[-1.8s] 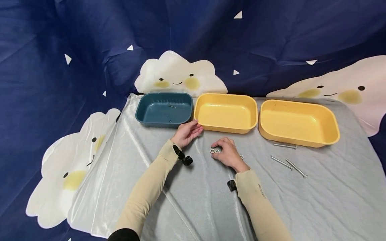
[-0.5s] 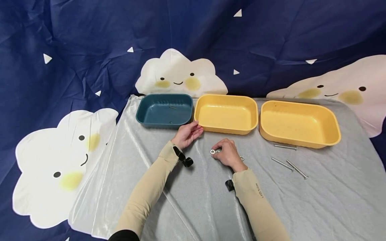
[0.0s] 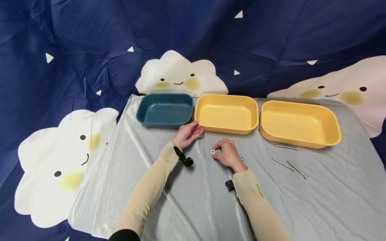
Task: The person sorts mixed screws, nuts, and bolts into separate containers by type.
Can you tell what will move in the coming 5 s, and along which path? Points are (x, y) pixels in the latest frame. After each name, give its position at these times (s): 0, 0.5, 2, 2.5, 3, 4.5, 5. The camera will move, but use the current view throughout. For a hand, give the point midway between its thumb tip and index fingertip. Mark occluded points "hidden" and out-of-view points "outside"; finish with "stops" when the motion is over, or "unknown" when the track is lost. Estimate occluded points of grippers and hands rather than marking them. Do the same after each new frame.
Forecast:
silver hex nut: (213, 152) (213, 152) (230, 136) (240, 129) (246, 127) (236, 123) (236, 123)
right hand: (217, 153) (218, 153) (234, 137) (243, 130) (250, 127) stops

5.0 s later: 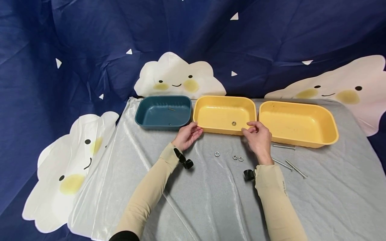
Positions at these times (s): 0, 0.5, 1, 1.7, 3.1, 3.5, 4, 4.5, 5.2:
right hand: (249, 127) (243, 127) (226, 140) (221, 152) (221, 155) (221, 155) (222, 155) (222, 154) (222, 152)

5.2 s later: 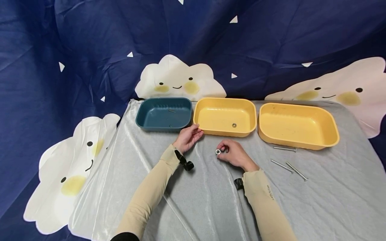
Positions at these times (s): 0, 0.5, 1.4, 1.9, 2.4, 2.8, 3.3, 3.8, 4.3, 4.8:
silver hex nut: (218, 152) (217, 144) (220, 129) (221, 127) (219, 129) hidden hidden hidden hidden hidden
right hand: (222, 154) (222, 145) (224, 130) (224, 128) (224, 128) (229, 127) (236, 124) (244, 125) (243, 142) (240, 155)

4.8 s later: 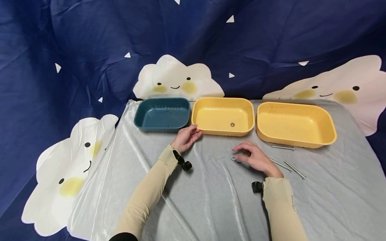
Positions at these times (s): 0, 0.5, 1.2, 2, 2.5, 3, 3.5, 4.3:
silver hex nut: (234, 159) (234, 159) (234, 159) (234, 158) (234, 159) (234, 156) (233, 151) (225, 140)
right hand: (238, 154) (238, 158) (238, 158) (238, 159) (239, 159) (239, 157) (237, 152) (229, 141)

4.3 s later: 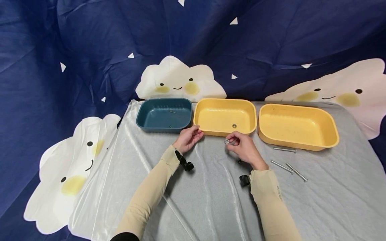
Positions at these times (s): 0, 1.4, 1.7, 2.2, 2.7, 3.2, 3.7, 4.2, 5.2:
silver hex nut: (227, 141) (218, 128) (216, 128) stops
right hand: (231, 142) (221, 129) (220, 128) (222, 126) (228, 124) (235, 124) (244, 126) (251, 130) (246, 156)

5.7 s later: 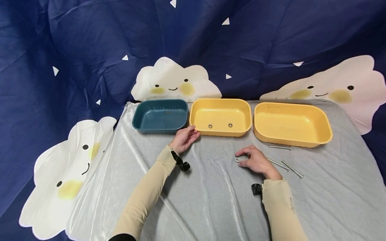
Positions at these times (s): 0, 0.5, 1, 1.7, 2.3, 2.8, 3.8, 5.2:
silver hex nut: (237, 160) (237, 160) (237, 160) (237, 160) (236, 158) (236, 157) (234, 142) (229, 125)
right hand: (242, 159) (242, 160) (241, 161) (241, 160) (241, 160) (240, 158) (239, 143) (233, 126)

